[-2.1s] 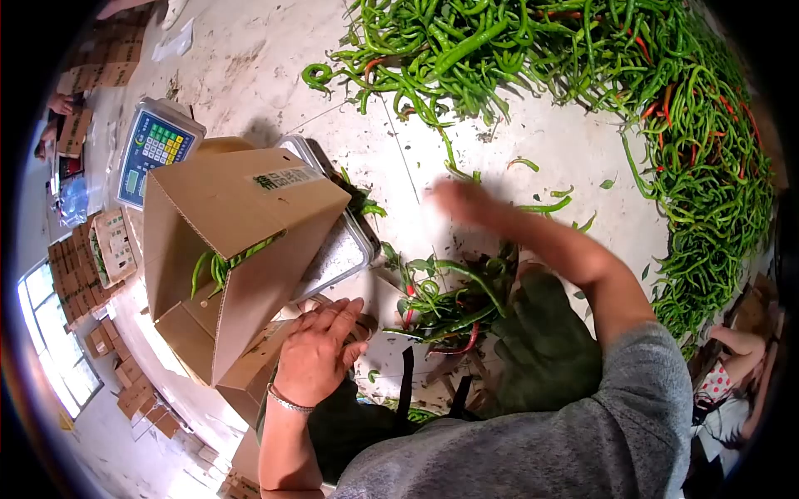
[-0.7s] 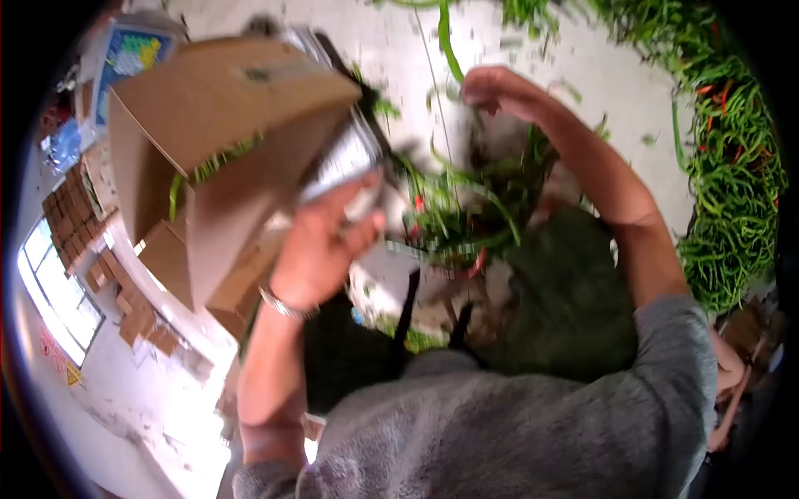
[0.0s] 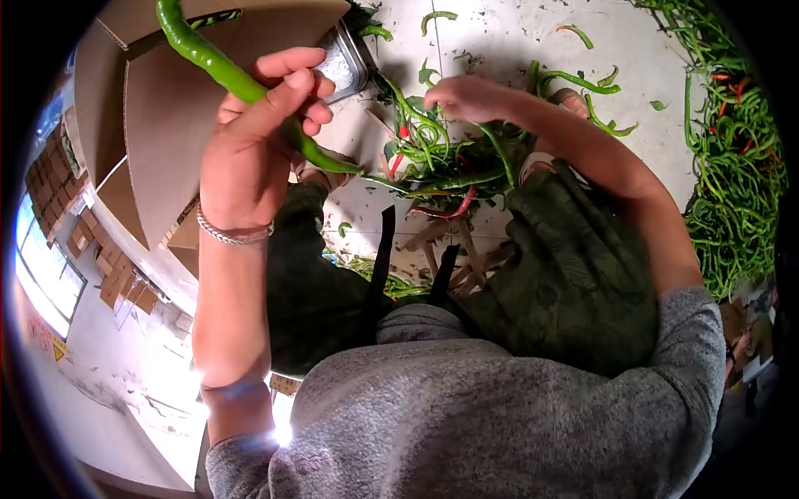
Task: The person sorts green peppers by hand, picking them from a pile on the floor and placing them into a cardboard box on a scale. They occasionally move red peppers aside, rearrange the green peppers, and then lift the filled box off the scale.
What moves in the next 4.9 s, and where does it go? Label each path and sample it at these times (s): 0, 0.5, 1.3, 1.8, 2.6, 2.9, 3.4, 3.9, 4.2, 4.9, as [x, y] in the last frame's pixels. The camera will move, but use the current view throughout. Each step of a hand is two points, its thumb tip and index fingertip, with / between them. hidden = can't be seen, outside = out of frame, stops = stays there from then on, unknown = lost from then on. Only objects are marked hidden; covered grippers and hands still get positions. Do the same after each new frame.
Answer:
bunch of long green peppers: [243, 87] [236, 99] [274, 65] [289, 67] [288, 37] [285, 31] [315, 38] [314, 84] [318, 88] [304, 95]
left hand: [295, 74]/[317, 58] [290, 95]/[313, 76] [305, 36]/[328, 31] [329, 46]/[337, 22] [321, 22]/[343, 19] [302, 16]/[327, 11] [321, 16]/[350, 12] [324, 66]/[366, 40] [327, 61]/[368, 41] [313, 74]/[350, 54]
right hand: [444, 113]/[429, 107] [438, 92]/[442, 87] [495, 90]/[494, 83] [481, 20]/[461, 33] unknown

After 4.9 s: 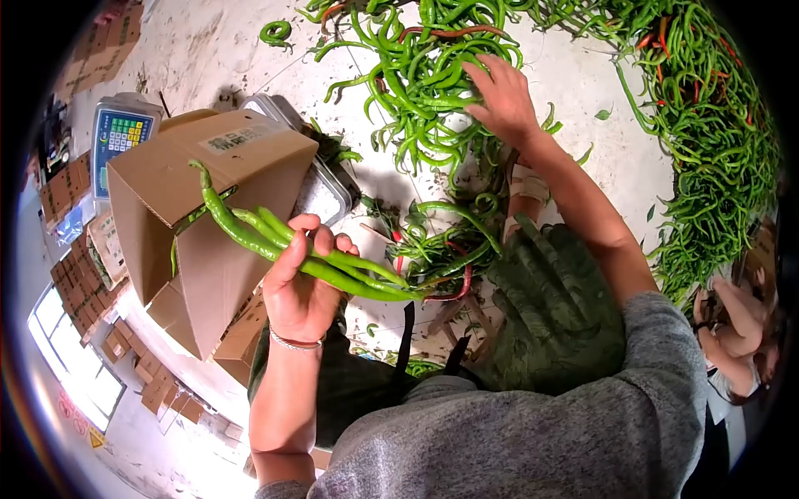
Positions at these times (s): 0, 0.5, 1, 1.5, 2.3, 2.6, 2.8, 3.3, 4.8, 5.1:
bunch of long green peppers: [292, 253] [295, 252] [297, 250] [258, 326] [232, 412] [209, 413] [226, 411] outside outside [232, 496]
tangled bunch of green peppers: hidden [459, 76] [466, 80] [507, 33] hidden hidden hidden hidden hidden hidden
dark reddish-brown pepper: [457, 32] [457, 32] [457, 32] [458, 75] [435, 394] [494, 470] outside hidden [327, 486] [211, 471]
right hand: [473, 106]/[468, 64] [468, 80]/[439, 58] [471, 96]/[461, 84] [540, 59]/[520, 36] unknown

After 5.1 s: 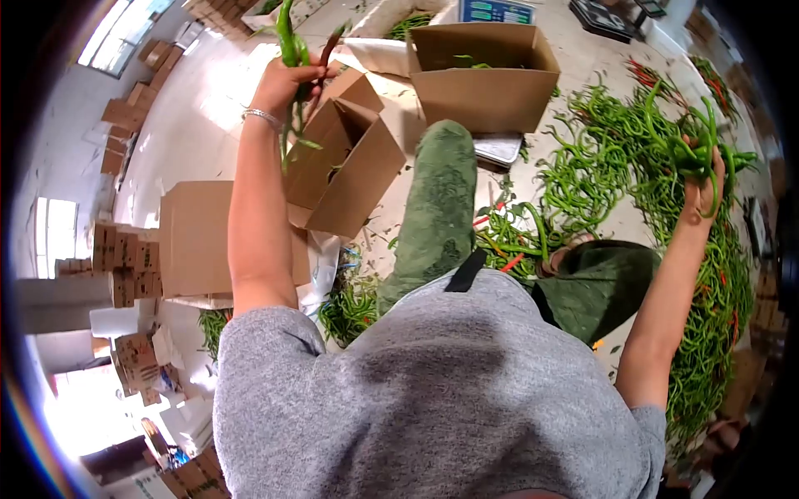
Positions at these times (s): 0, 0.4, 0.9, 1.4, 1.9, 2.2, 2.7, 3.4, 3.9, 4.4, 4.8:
bunch of long green peppers: [293, 69] [319, 92] [480, 1] hidden hidden hidden hidden hidden hidden hidden hidden
tangled bunch of green peppers: [689, 147] [674, 137] [647, 131] [649, 130] [643, 138] [631, 135] [638, 131] [633, 24] outside [471, 60] hidden
left hand: [321, 66]/[321, 64] [337, 74]/[345, 68] [477, 23]/[477, 16] [587, 75]/[590, 70] [645, 112]/[647, 107] [632, 84]/[629, 82] [622, 146]/[622, 150] [539, 157]/[541, 144] [530, 145]/[531, 135] [528, 145]/[530, 137] [523, 142]/[531, 143]
right hand: [714, 149]/[703, 136] [695, 136]/[684, 126] [670, 130]/[663, 126] [663, 131]/[658, 118] [643, 125]/[641, 114] [638, 122]/[636, 115] [651, 122]/[650, 117] [666, 26]/[642, 15] outside [512, 7]/[513, 14] [576, 57]/[575, 56]

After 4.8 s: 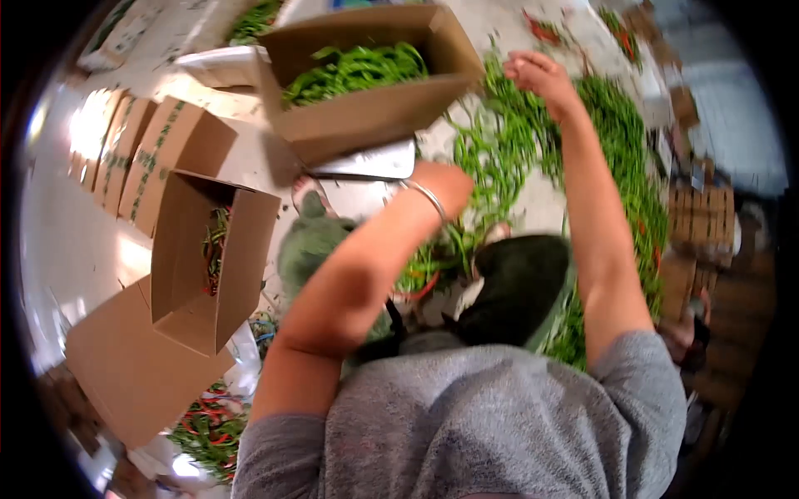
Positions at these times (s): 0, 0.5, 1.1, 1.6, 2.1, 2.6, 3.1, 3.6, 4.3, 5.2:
small bunch of curved green peppers: hidden hidden [506, 194] [492, 208] [524, 187] [453, 200] [465, 191] [457, 194] [473, 177] [554, 159]
handful of curly green peppers: hidden hidden hidden hidden hidden hidden [471, 173] [462, 176] [526, 168] [564, 158]
left hand: [446, 197]/[453, 191] [473, 181]/[472, 167] [481, 192]/[477, 177] [503, 213]/[498, 206] [483, 199]/[481, 203] [467, 194]/[463, 194] [483, 195]/[479, 192] [474, 197]/[469, 194] [489, 176]/[483, 170] [574, 174]/[554, 146]
right hand: [516, 62]/[509, 56] [536, 206]/[536, 207] [521, 204]/[517, 196] [507, 219]/[507, 211] [529, 208]/[525, 203] [500, 223]/[486, 207] [467, 181]/[455, 169] [464, 192]/[451, 168] [535, 172]/[532, 157] [556, 186]/[568, 160]

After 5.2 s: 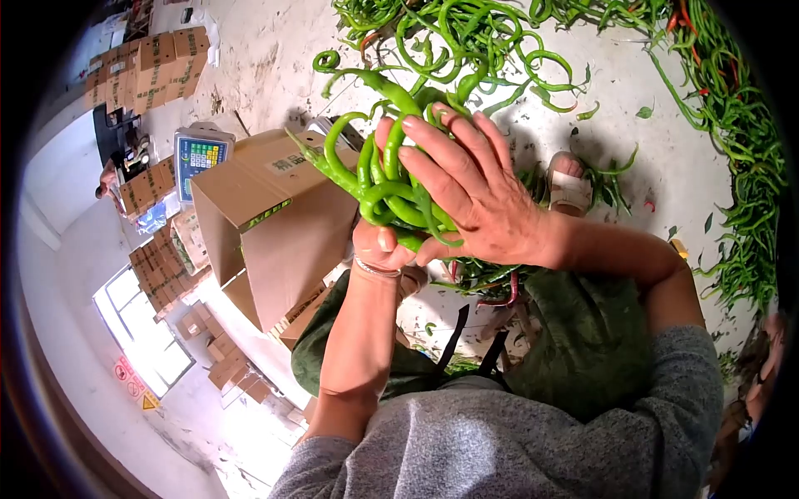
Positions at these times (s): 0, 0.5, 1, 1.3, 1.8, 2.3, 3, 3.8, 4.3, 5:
small bunch of curved green peppers: [381, 193] [172, 292] [216, 277] [242, 251] hidden hidden hidden hidden hidden hidden
handful of curly green peppers: [418, 131] [195, 247] [222, 259] [244, 235] hidden hidden hidden hidden hidden hidden
few curled green peppers: hidden [458, 114] [458, 114] [458, 114] [458, 114] [462, 122] [357, 18] [228, 318] hidden hidden
left hand: [392, 243]/[390, 121] [195, 346]/[168, 269] [210, 309]/[202, 278] [232, 279]/[225, 253] [251, 277]/[243, 256] [345, 285]/[349, 257] [391, 340]/[391, 320] [359, 361]/[366, 349] [363, 365]/[369, 349] [363, 375]/[358, 346]
right hand: [417, 256]/[410, 149] [476, 131]/[477, 54] [461, 138]/[451, 120] [456, 127]/[452, 113] [445, 70]/[444, 60] [454, 109]/[447, 108] [360, 7]/outside [183, 313]/[177, 301] [288, 276]/[280, 271] [276, 234]/[276, 217]

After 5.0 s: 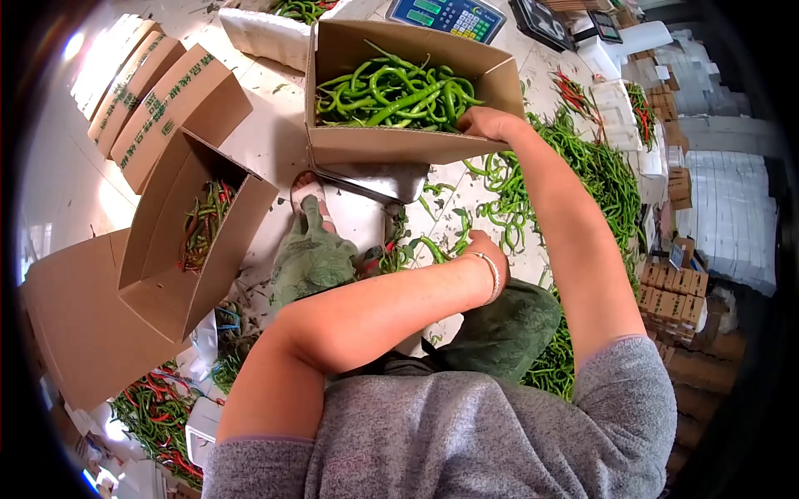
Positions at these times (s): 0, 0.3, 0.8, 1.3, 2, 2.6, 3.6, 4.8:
handful of green peppers: hidden hidden [516, 168] [508, 169] [568, 153] hidden hidden hidden
large bunch of green peppers: hidden hidden hidden hidden hidden [555, 169] [517, 179] [550, 214]
left hand: [478, 284]/[499, 260] [483, 277]/[480, 274] [482, 271]/[489, 257] [478, 254]/[491, 238] [482, 260]/[496, 244] [477, 260]/[491, 245] [486, 257]/[498, 244] [485, 265]/[491, 255]
right hand: [467, 134]/[464, 125] [483, 113]/[477, 109] [520, 185]/[520, 182] [500, 178]/[501, 171] [563, 159]/[571, 150] [543, 155]/[548, 150] [505, 185]/[523, 182] [566, 232]/[566, 218]

